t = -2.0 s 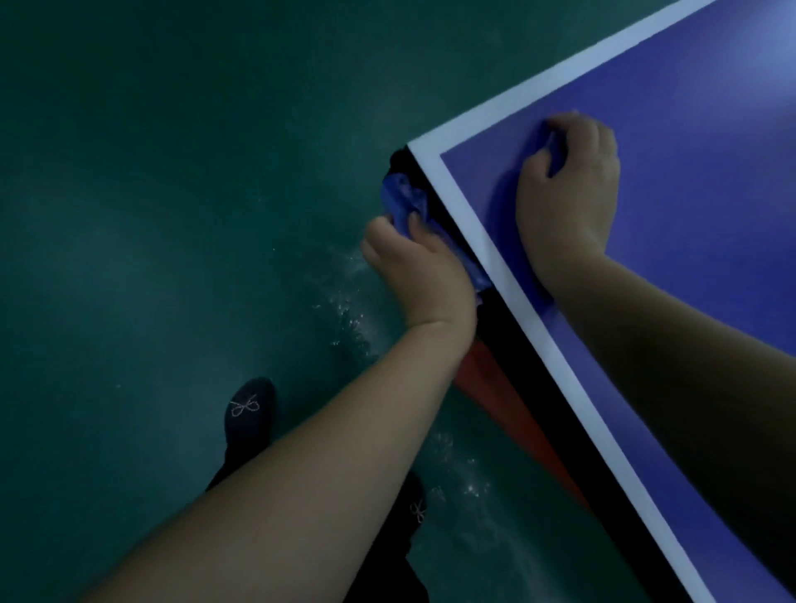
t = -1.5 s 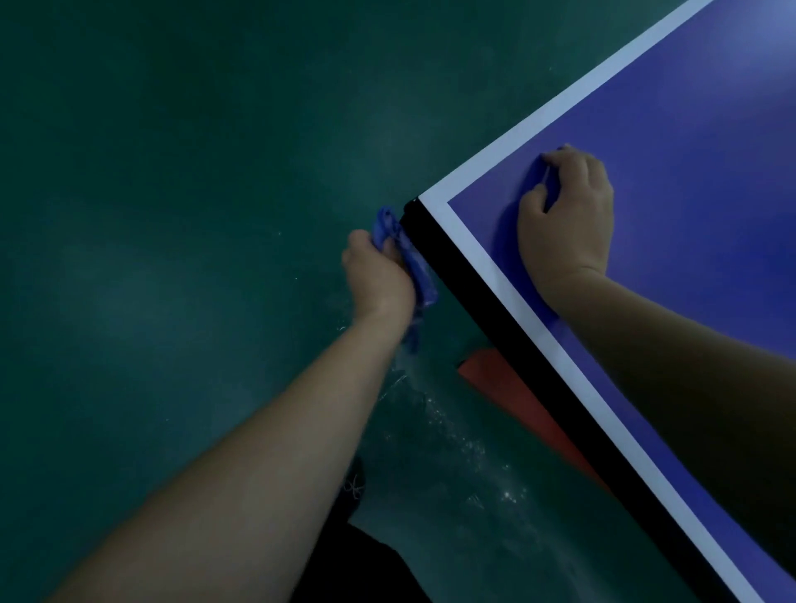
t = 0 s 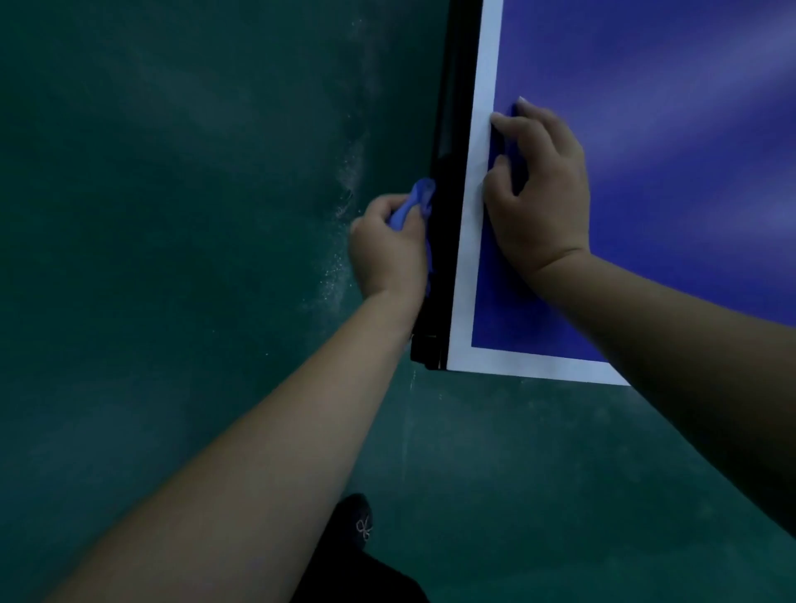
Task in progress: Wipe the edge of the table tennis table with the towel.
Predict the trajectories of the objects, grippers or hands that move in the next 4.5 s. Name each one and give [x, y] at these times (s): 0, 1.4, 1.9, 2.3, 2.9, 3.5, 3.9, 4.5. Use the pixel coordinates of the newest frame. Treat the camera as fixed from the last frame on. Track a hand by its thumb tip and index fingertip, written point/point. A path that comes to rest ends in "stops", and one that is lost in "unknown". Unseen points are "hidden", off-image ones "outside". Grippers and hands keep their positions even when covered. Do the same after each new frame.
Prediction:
blue towel: [418, 214] [428, 110] [441, 43] [442, 1] outside outside outside outside
left hand: [412, 209]/[414, 206] [424, 110]/[424, 117] [435, 43]/[437, 51] [435, 0]/[437, 10] outside outside outside outside
right hand: [504, 158]/[500, 120] [516, 130]/[508, 105] outside outside outside outside outside outside

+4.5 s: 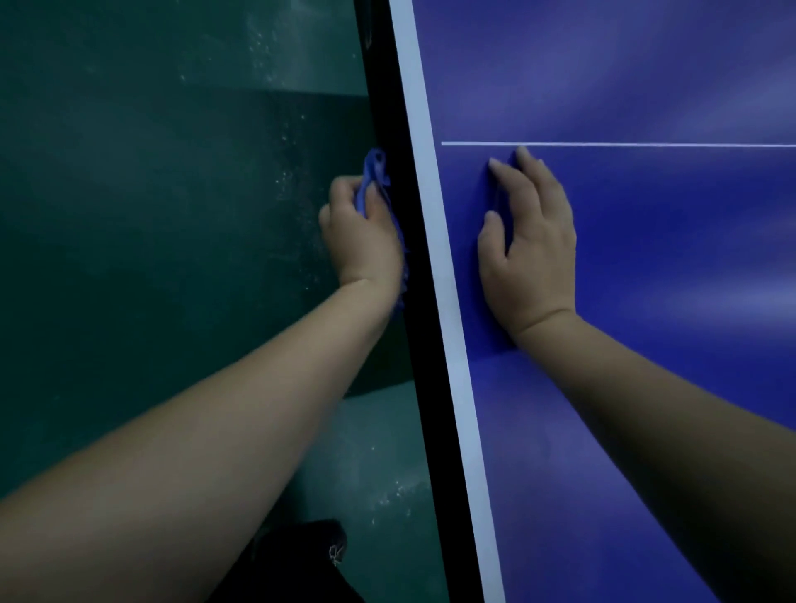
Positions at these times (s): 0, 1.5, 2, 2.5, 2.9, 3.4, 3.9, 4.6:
blue towel: [377, 193] [354, 14] outside outside outside outside outside outside
left hand: [367, 183]/[377, 189] [346, 22]/[350, 23] outside outside outside outside outside outside
right hand: [495, 214]/[500, 163] outside outside outside outside outside outside outside

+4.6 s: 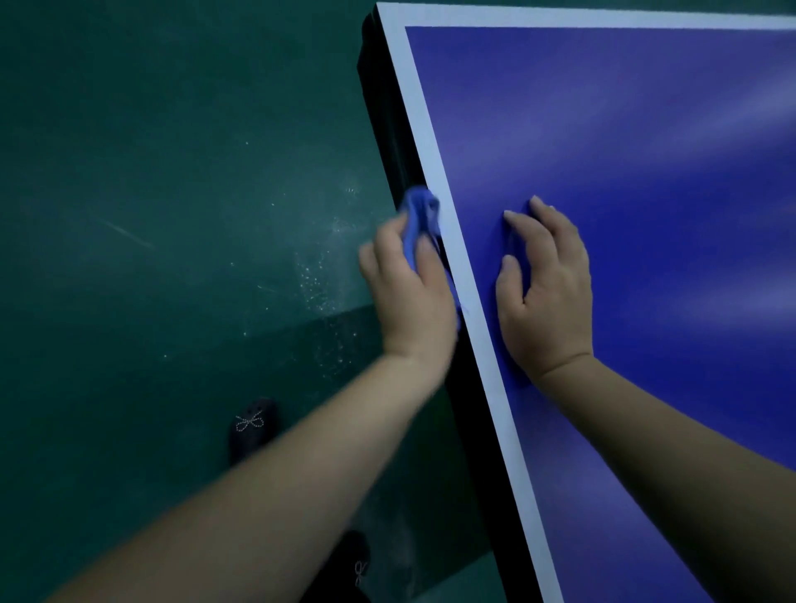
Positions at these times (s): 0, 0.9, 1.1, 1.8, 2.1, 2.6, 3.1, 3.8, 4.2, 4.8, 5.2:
blue towel: [422, 228] [410, 237] [376, 90] [309, 52] outside [409, 14] [432, 42] [504, 53] [533, 48] [531, 66] [570, 44]
left hand: [415, 243]/[411, 223] [390, 223]/[400, 217] [360, 99]/[373, 98] [296, 25]/[310, 25] outside [425, 3]/[435, 4] [435, 25]/[450, 43] [502, 37]/[514, 52] [531, 31]/[542, 48] [537, 44]/[544, 62] [572, 22]/[585, 38]
right hand: [512, 257]/[513, 214] [507, 258]/[508, 216] [513, 230]/[505, 196] [528, 41]/[549, 28] [525, 47]/[546, 37] [521, 63]/[542, 43] [560, 58]/[584, 56] [560, 61]/[591, 61] [561, 62]/[591, 63] [559, 52]/[586, 64] [556, 56]/[586, 59]

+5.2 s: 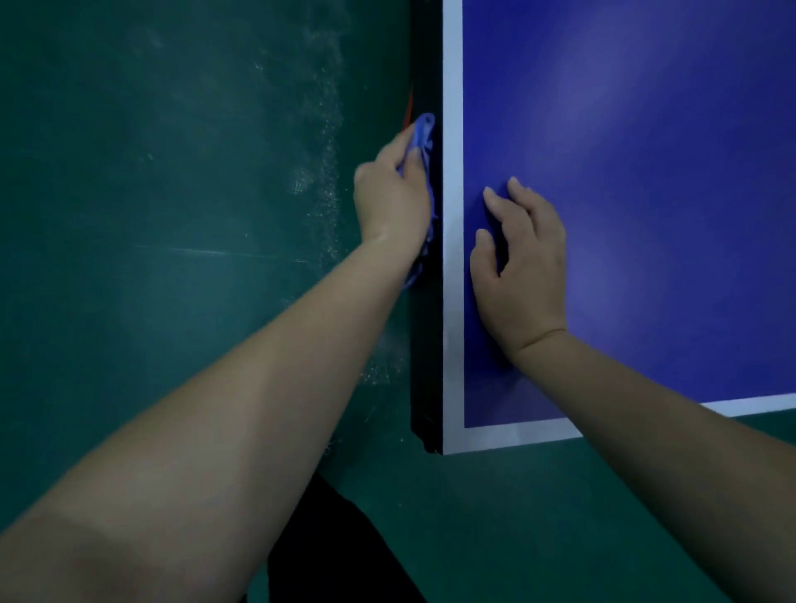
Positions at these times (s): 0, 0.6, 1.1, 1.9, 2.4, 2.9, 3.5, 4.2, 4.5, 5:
blue towel: [423, 162] [414, 118] [426, 16] [418, 35] [425, 1] outside outside outside outside outside
left hand: [408, 154]/[414, 132] [405, 123]/[408, 98] [419, 22]/outside [413, 53]/[411, 6] [414, 14]/outside outside outside outside outside outside
right hand: [487, 236]/[492, 195] outside outside outside outside outside outside [581, 59]/[606, 42] [583, 57]/[604, 43] [599, 76]/[607, 50]

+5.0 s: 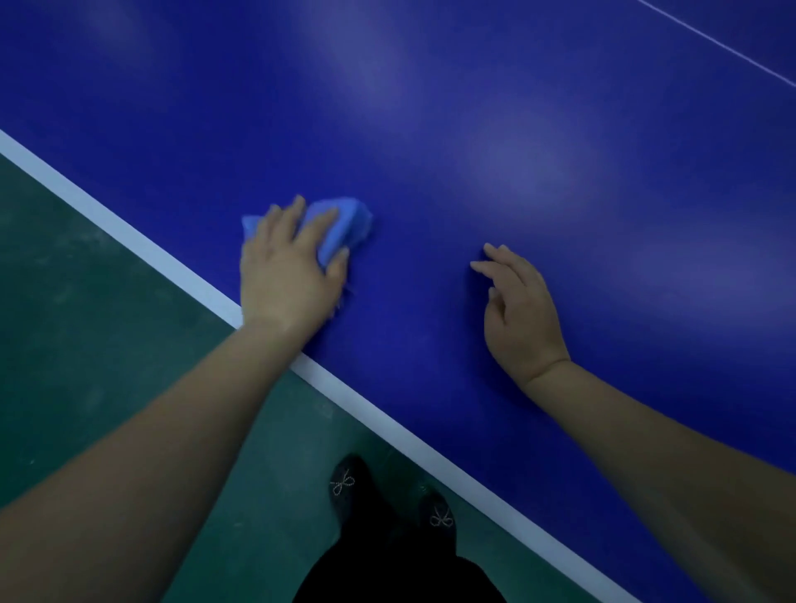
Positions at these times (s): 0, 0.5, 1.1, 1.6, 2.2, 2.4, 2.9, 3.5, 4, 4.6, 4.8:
blue towel: [307, 241] [375, 304] [423, 366] [462, 508] [358, 339] [472, 423] [498, 457] [551, 561] [341, 401] [217, 302] [230, 322]
left hand: [340, 251]/[328, 212] [399, 318]/[391, 274] [442, 379]/[437, 339] [457, 511]/[495, 485] [377, 334]/[347, 305] [502, 425]/[509, 378] [527, 463]/[541, 415] [564, 585]/[598, 552] [310, 396]/[303, 380] [187, 303]/[190, 289] [206, 323]/[193, 303]
right hand: [498, 291]/[477, 263] [575, 329]/[557, 293] [574, 331]/[553, 295] [576, 330]/[553, 295] [578, 326]/[551, 294] [578, 325]/[553, 293] [577, 326]/[552, 294] [579, 329]/[550, 295] [422, 331]/[402, 292] [195, 227]/[166, 203] [156, 193]/[129, 169]

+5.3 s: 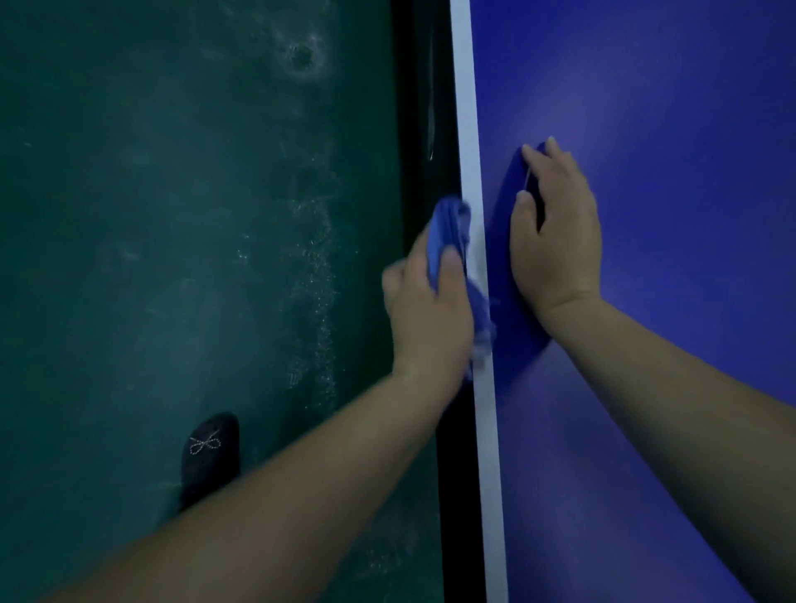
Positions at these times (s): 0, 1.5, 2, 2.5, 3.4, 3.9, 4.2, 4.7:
blue towel: [459, 267] [482, 199] [445, 177] [449, 47] [422, 29] outside outside outside
left hand: [442, 248]/[444, 226] [496, 206]/[499, 164] [422, 151]/[438, 144] [428, 14]/[446, 3] outside/[418, 3] outside outside outside
right hand: [528, 195]/[531, 150] [525, 198]/[527, 155] [540, 111]/[526, 71] outside [546, 4]/outside outside outside outside

